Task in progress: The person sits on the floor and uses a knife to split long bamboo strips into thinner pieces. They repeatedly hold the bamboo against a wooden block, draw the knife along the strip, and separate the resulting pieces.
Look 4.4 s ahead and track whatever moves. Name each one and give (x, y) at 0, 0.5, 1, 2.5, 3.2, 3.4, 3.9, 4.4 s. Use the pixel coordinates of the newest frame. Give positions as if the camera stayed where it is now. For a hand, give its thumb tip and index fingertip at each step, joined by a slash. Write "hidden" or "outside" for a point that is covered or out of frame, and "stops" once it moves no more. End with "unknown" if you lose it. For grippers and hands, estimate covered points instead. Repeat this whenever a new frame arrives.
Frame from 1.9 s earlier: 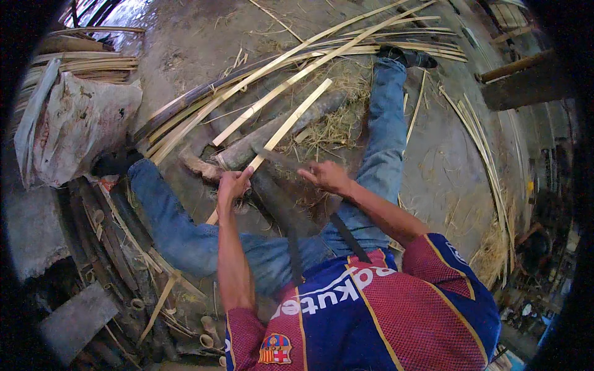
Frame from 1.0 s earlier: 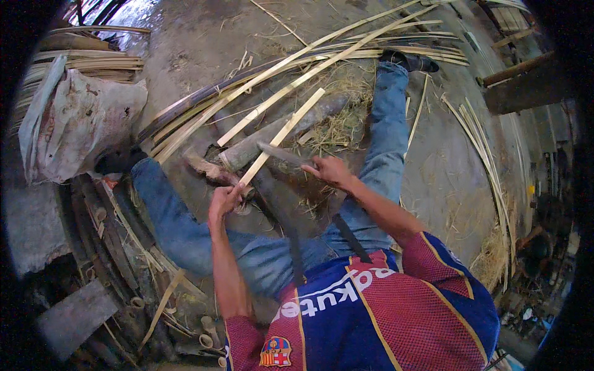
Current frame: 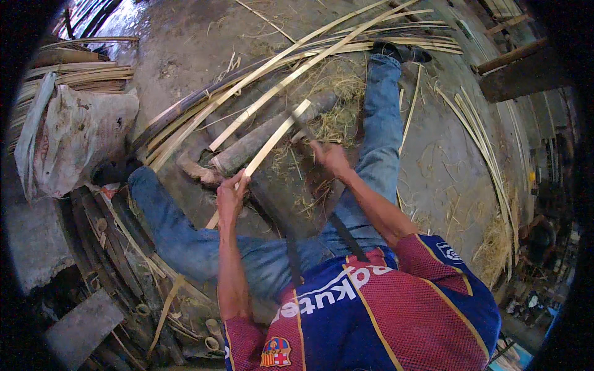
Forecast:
knife with wooden handle: (305, 133) (305, 129) (304, 132) (320, 113) (328, 103) (287, 143) (296, 118) (290, 146)
long bamboo strip: (239, 185) (239, 186) (235, 193) (228, 191) (230, 190) (235, 194) (239, 191) (231, 200)
left hand: (248, 179)/(242, 172) (249, 183)/(242, 177) (245, 186)/(239, 178) (238, 183)/(233, 179) (240, 182)/(234, 178) (242, 187)/(236, 190) (250, 182)/(241, 186) (241, 192)/(238, 200)
right hand: (313, 142)/(322, 154) (312, 148)/(326, 158) (314, 142)/(326, 152) (318, 125)/(330, 139) (330, 116)/(343, 131) (296, 153)/(309, 159) (305, 132)/(321, 141) (304, 157)/(320, 160)

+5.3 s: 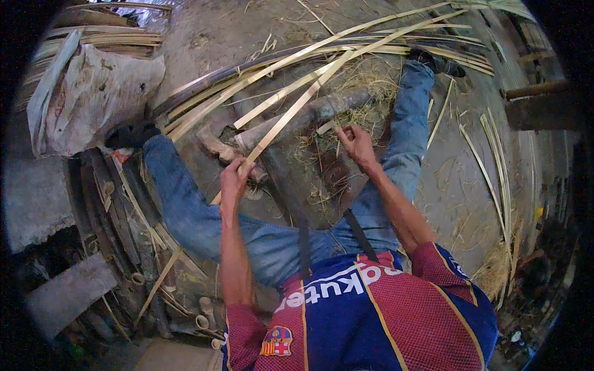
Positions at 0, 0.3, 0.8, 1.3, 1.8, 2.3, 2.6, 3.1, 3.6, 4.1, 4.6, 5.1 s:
knife with wooden handle: (334, 122) (335, 116) (307, 144) (298, 154) (319, 130) (290, 163) (292, 162) (347, 114) (298, 150) (270, 173) (309, 143) (362, 116)
long bamboo strip: (246, 165) (248, 162) (250, 162) (252, 161) (246, 169) (249, 163) (251, 163) (255, 165) (259, 164) (264, 162) (264, 164) (268, 150)
left hand: (252, 164)/(246, 162) (255, 163)/(247, 157) (256, 163)/(251, 158) (259, 161)/(253, 157) (243, 181)/(236, 174) (252, 167)/(245, 159) (258, 165)/(251, 155) (255, 174)/(248, 165) (256, 171)/(253, 165) (260, 172)/(250, 173) (257, 174)/(250, 177) (262, 162)/(257, 152)
right hand: (339, 129)/(345, 133) (336, 133)/(341, 145) (312, 161)/(318, 168) (307, 166)/(315, 175) (326, 143)/(330, 155) (304, 171)/(315, 177) (304, 169)/(310, 174) (348, 129)/(356, 129) (315, 161)/(327, 166) (293, 178)/(308, 179) (328, 150)/(339, 150) (355, 130)/(361, 134)

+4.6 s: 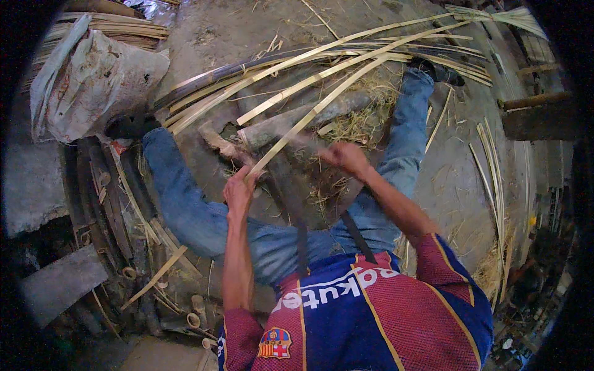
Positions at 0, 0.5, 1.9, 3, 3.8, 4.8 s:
knife with wooden handle: (309, 144) (361, 119) (360, 135) (360, 135) (356, 135) (365, 135)
long bamboo strip: (263, 163) (269, 148) (390, 76) (358, 71) (295, 43) (295, 43)
long bamboo strip: (336, 69) (336, 69) (336, 69) (336, 69) (336, 69) (352, 67)
left hand: (256, 173)/(248, 175) (261, 161)/(256, 150) (261, 175)/(257, 170) (320, 100)/(302, 88) (218, 120)/(205, 110) (267, 120)/(261, 115)
right hand: (326, 151)/(337, 152) (353, 133)/(359, 138) (490, 44)/(477, 40) (298, 129)/(292, 131) (346, 152)/(358, 146) (360, 142)/(354, 152)

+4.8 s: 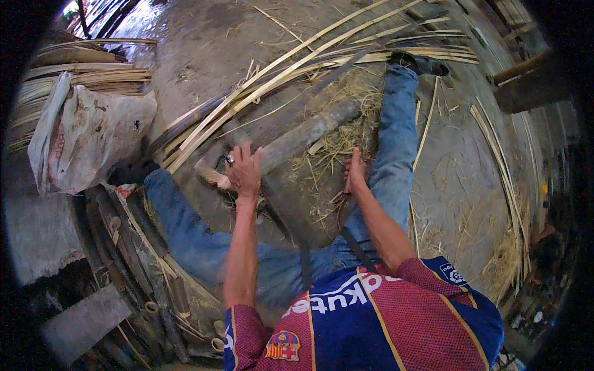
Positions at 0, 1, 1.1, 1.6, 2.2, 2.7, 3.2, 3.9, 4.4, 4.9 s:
knife with wooden handle: (357, 144) (329, 130) (306, 160) (334, 117) (342, 113) (293, 157) (316, 136) (284, 185) (330, 126) (286, 181)
long bamboo strip: (332, 77) (333, 105) (336, 102) (328, 107) (333, 106) (324, 114) (325, 115) (327, 104) (331, 102) (332, 97)
left hand: (255, 149)/(249, 145) (251, 194)/(249, 210) (248, 199)/(246, 214) (230, 209)/(228, 226) (230, 213)/(228, 228) (237, 207)/(236, 222) (232, 213)/(232, 228) (254, 189)/(251, 195) (253, 190)/(252, 198) (247, 178)/(248, 194)
right hand: (354, 151)/(350, 162) (327, 152)/(337, 165) (325, 158)/(338, 167) (341, 135)/(351, 140) (352, 123)/(364, 132) (309, 165)/(322, 168) (332, 141)/(344, 139) (301, 183)/(316, 188) (336, 141)/(347, 155) (308, 187)/(323, 185)

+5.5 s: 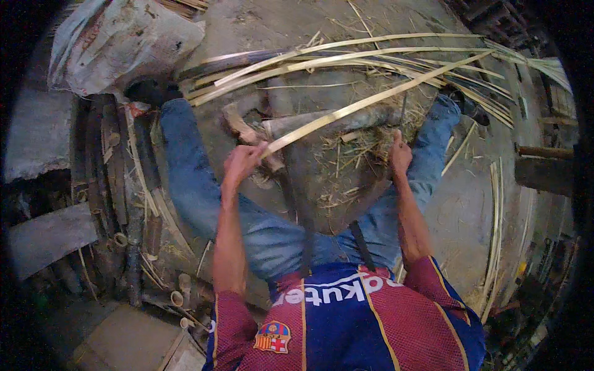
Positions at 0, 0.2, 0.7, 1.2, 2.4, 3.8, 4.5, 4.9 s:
knife with wooden handle: (402, 119) (374, 136) (358, 145) (338, 146) (369, 133) (338, 134) (284, 175) (283, 162)
long bamboo strip: (371, 100) (372, 93) (376, 97) (396, 96) (391, 116) (391, 116) (369, 101) (380, 93)
left hand: (268, 144)/(259, 159) (287, 138)/(277, 146) (282, 136)/(263, 137) (274, 143)/(249, 134) (260, 143)/(265, 142) (253, 159)/(255, 158) (361, 124)/(354, 115) (357, 118)/(343, 109)
right hand: (392, 134)/(393, 150) (375, 145)/(377, 163) (353, 155)/(358, 168) (336, 163)/(348, 173) (366, 148)/(373, 160) (327, 147)/(327, 164) (288, 199)/(287, 191) (298, 195)/(298, 184)

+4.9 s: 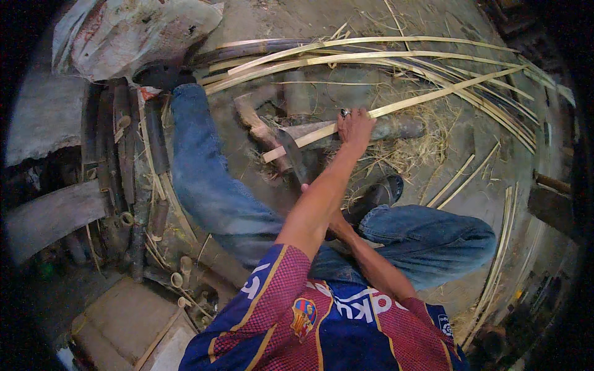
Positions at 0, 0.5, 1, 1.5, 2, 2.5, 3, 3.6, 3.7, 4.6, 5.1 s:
knife with wooden handle: (295, 160) (326, 156) (313, 158) (333, 143) (323, 147) (313, 156) (334, 139) (270, 199) (290, 179) (271, 200) (394, 137)
long bamboo strip: (408, 102) (402, 101) (398, 102) (402, 105) (394, 100) (397, 94) (395, 92) (394, 95) (389, 94) (393, 98) (397, 99)
left hand: (379, 123)/(367, 111) (378, 117)/(370, 110) (379, 117)/(369, 110) (384, 120)/(376, 113) (378, 117)/(371, 111) (381, 111)/(374, 106) (373, 110)/(366, 109) (374, 112)/(367, 108) (372, 111)/(366, 105) (377, 112)/(373, 108) (311, 108)/(310, 94)
right hand: (306, 196)/(308, 184) (323, 184)/(325, 180) (301, 208)/(304, 194) (320, 187)/(326, 178) (303, 205)/(310, 191) (314, 198)/(318, 185) (326, 179)/(328, 175) (294, 220)/(296, 201) (300, 210)/(304, 195) (300, 215)/(303, 198) (378, 149)/(379, 147)

